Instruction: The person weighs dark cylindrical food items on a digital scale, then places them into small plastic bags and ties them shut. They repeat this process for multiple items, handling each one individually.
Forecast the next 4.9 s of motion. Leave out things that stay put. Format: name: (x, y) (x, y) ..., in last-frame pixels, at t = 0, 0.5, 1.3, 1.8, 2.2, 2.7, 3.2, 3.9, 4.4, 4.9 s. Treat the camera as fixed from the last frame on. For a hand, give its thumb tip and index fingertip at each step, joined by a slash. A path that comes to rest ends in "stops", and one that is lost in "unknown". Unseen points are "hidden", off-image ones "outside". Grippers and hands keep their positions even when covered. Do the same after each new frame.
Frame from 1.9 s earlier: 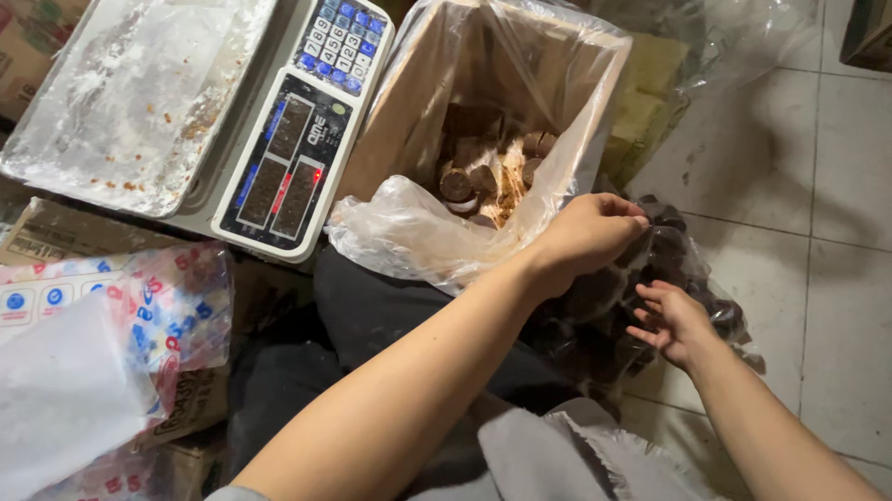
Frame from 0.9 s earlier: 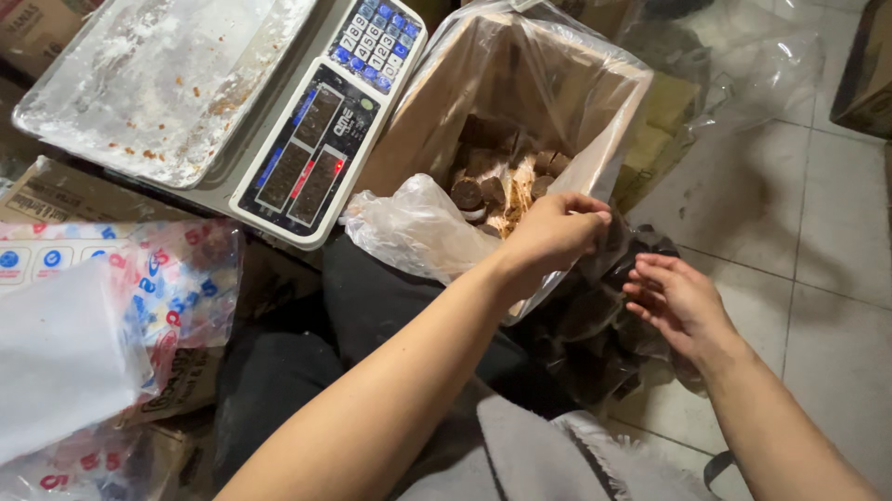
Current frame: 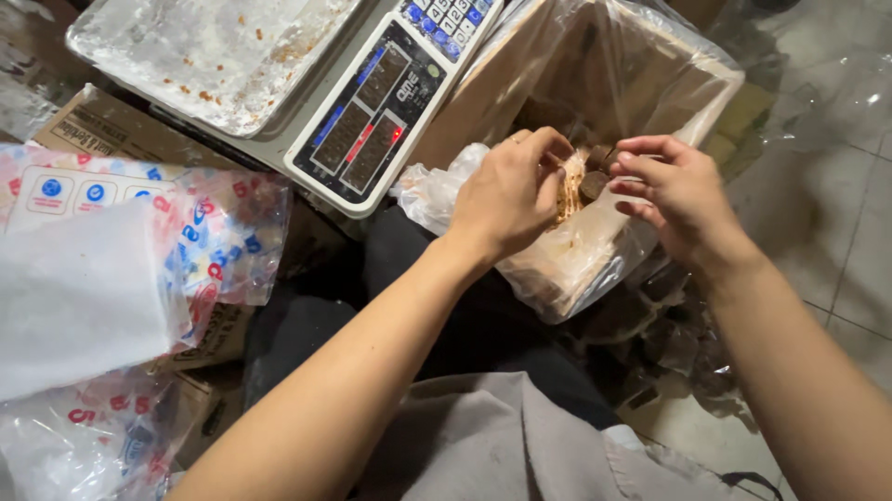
left hand: (561, 175)/(562, 156) (530, 197)/(509, 177) (531, 156)/(522, 162) (483, 202)/(479, 191) (493, 222)/(467, 200) (485, 226)/(471, 209) (490, 224)/(469, 207) (475, 203)/(469, 189) (475, 200)/(469, 188) (484, 198)/(472, 189)
right hand: (625, 158)/(623, 149) (542, 151)/(553, 138) (535, 162)/(508, 158) (500, 211)/(527, 210) (511, 218)/(520, 217) (504, 182)/(510, 178) (489, 200)/(493, 197) (478, 195)/(483, 205) (478, 194)/(490, 202) (474, 157)/(477, 165)

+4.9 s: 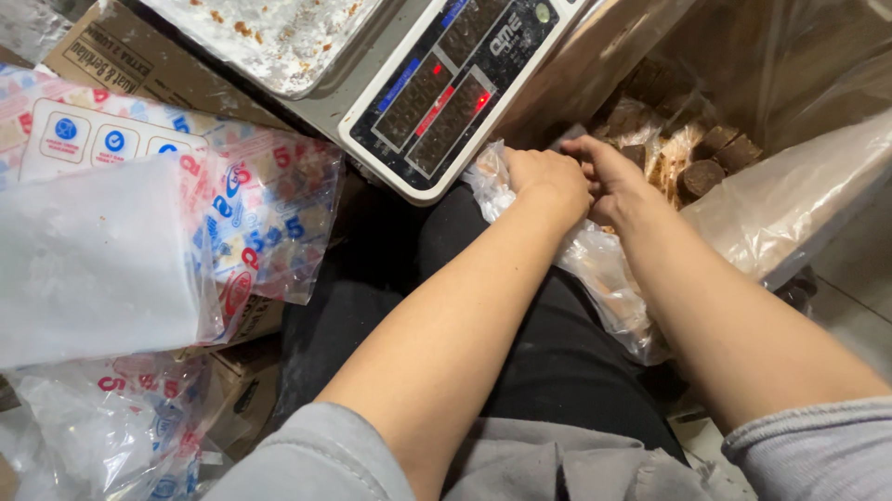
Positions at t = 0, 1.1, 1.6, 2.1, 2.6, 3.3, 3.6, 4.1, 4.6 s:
stack of dark brown discs: hidden hidden hidden (605, 168) outside outside outside outside outside
left hand: (576, 202)/(559, 185) (565, 197)/(559, 176) (567, 184)/(567, 178) (595, 76)/(553, 96) outside outside outside outside (570, 145)/(570, 123)
right hand: (566, 143)/(568, 153) (551, 177)/(549, 176) (559, 169)/(556, 169) (620, 150)/(615, 150) outside outside (280, 64)/outside outside (614, 82)/(619, 59)

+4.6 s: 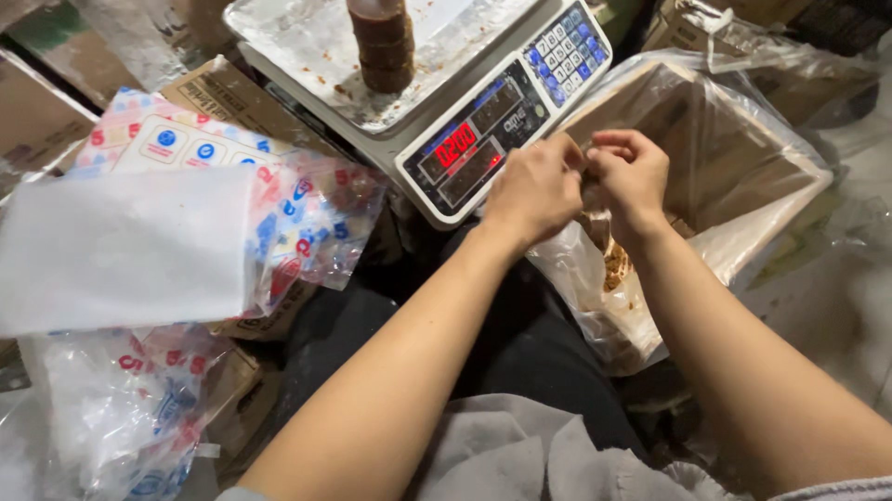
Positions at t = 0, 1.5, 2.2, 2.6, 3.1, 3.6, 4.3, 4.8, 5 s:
single dark brown disc: hidden hidden hidden hidden (549, 55) (441, 54) (429, 66) stops
left hand: (571, 177)/(570, 165) (568, 245)/(566, 242) (570, 240)/(566, 237) (581, 217)/(579, 205) (519, 190)/(527, 159) (413, 191)/(415, 157) (321, 233)/(321, 217) (309, 313)/(266, 284) (304, 311)/(260, 293)
right hand: (593, 153)/(596, 139) (605, 235)/(609, 234) (571, 229)/(572, 232) (586, 209)/(602, 216) (569, 51)/(606, 50) (458, 41)/(471, 43) (542, 126)/(547, 124) (394, 218)/(391, 217) (364, 257)/(360, 254)

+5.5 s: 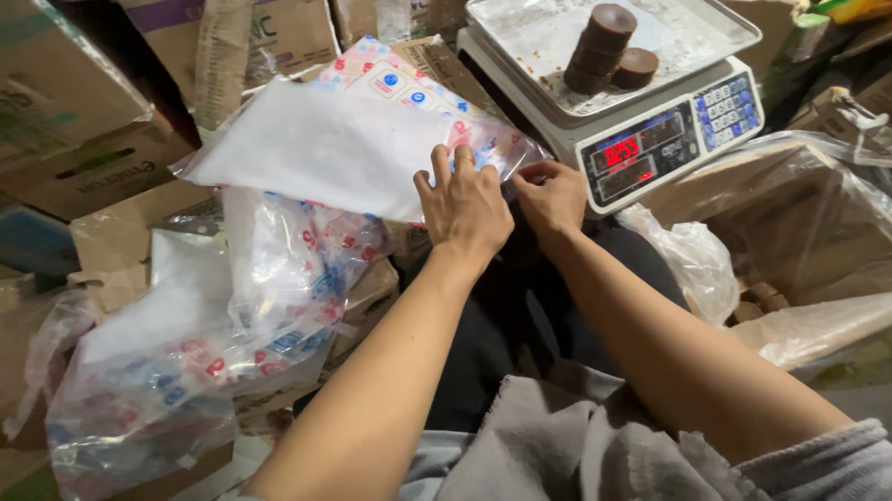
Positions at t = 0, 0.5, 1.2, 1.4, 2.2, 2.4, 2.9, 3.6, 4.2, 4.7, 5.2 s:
stack of dark brown discs: (599, 49) (599, 49) (599, 49) (599, 49) (599, 49) (599, 49) (599, 49) (599, 49) (594, 31) stops
small clear plastic bag: hidden (528, 171) (623, 188) (688, 194) (699, 207) (685, 220) (660, 200) (618, 168) (547, 121) (540, 113) (533, 110)
left hand: (493, 192)/(486, 184) (494, 192)/(488, 188) (663, 160)/(594, 133) (721, 218)/(673, 179) (651, 179)/(658, 175) (650, 161)/(653, 169) (623, 168)/(592, 130) (587, 145)/(610, 148) (508, 110)/(519, 90) (498, 101)/(508, 78) (495, 87)/(502, 79)
right hand: (515, 179)/(523, 178) (531, 176)/(532, 183) (663, 168)/(656, 160) (721, 172)/(704, 174) (770, 210)/(759, 201) (764, 217)/(736, 207) (717, 190)/(721, 185) (619, 184)/(609, 149) (564, 64)/outside (559, 69)/outside (576, 61)/outside

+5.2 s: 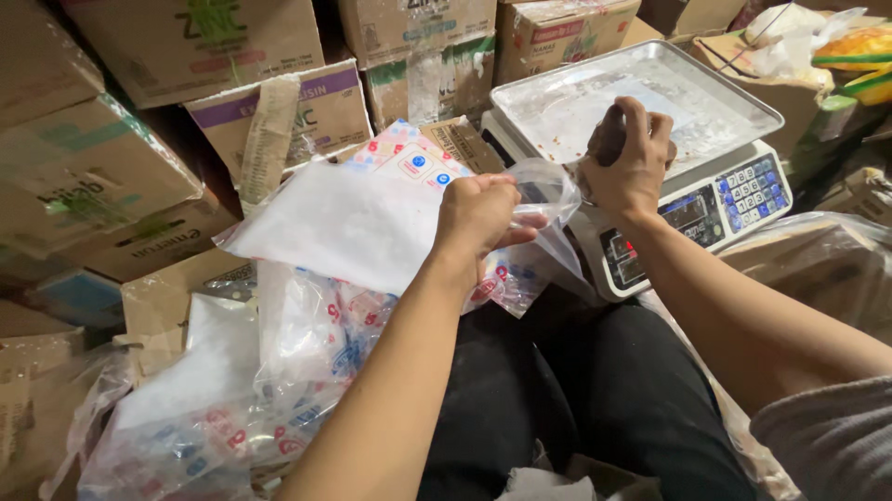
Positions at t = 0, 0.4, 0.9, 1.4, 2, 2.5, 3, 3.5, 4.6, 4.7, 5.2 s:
stack of dark brown discs: (610, 134) (611, 97) (585, 115) (584, 110) (545, 145) (535, 152) (553, 159) (539, 167) (523, 205) (518, 228) (517, 250)
small clear plastic bag: (548, 212) (554, 211) (558, 228) (542, 234) (528, 242) (526, 237) (538, 239) (529, 235) (520, 227) stops
left hand: (511, 192)/(519, 181) (525, 173)/(547, 175) (544, 177)/(553, 162) (536, 181)/(544, 157) (534, 172)/(547, 145) (553, 158)/(544, 127) (548, 162)/(550, 114) (511, 159)/(523, 158) (531, 150)/(524, 134) (516, 168)/(510, 147) (499, 151)/(523, 144)
right hand: (591, 160)/(621, 101) (579, 120)/(632, 47) (549, 144)/(595, 71) (552, 130)/(595, 68) (533, 138)/(549, 92) (556, 139)/(555, 100) (545, 150)/(573, 102) (541, 166)/(550, 137) (561, 178)/(560, 183) (559, 167)/(561, 178) (617, 142)/(638, 123)

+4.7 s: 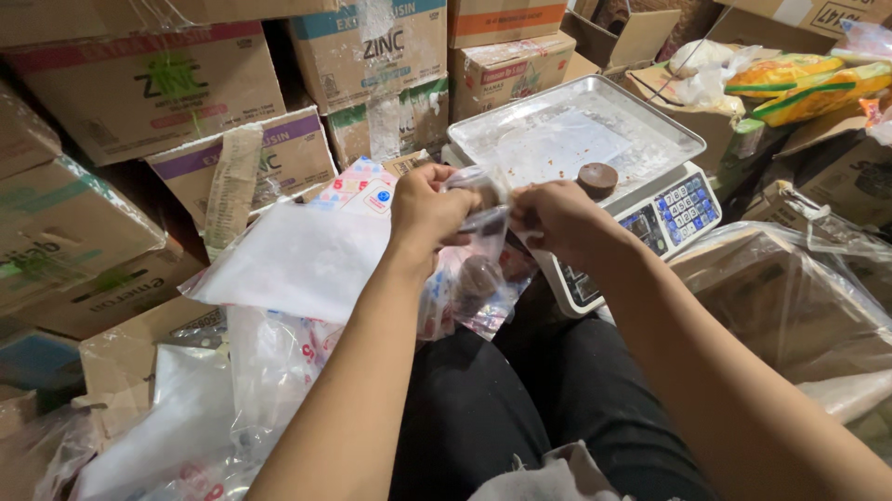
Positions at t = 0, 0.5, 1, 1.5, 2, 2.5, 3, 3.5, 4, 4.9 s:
stack of dark brown discs: (479, 257) (479, 279) (477, 260) (482, 267) (473, 263) (473, 253) (498, 247) (478, 249) (483, 258) (520, 281)
single dark brown disc: (596, 180) (591, 179) (587, 178) (499, 151) (492, 179) (486, 202) (481, 223) (477, 210) hidden hidden
small clear plastic bag: (481, 255) (484, 261) (480, 249) (484, 253) (474, 246) (477, 227) (495, 222) (488, 204) (492, 227) (527, 278)
left hand: (472, 202)/(465, 183) (455, 188)/(476, 180) (466, 186)/(469, 173) (459, 182)/(468, 157) (466, 176)/(475, 138) (474, 161)/(484, 121) (454, 176)/(445, 164) (454, 127)/(454, 131) (506, 147)/(504, 141) (524, 214)/(528, 236)
right hand: (512, 198)/(515, 208) (564, 171)/(580, 152) (576, 193)/(598, 172) (504, 180)/(520, 115) (496, 209)/(489, 169) (499, 188)/(508, 170) (524, 161)/(534, 141) (551, 130)/(552, 106) (492, 226)/(496, 221) (543, 197)/(547, 114)

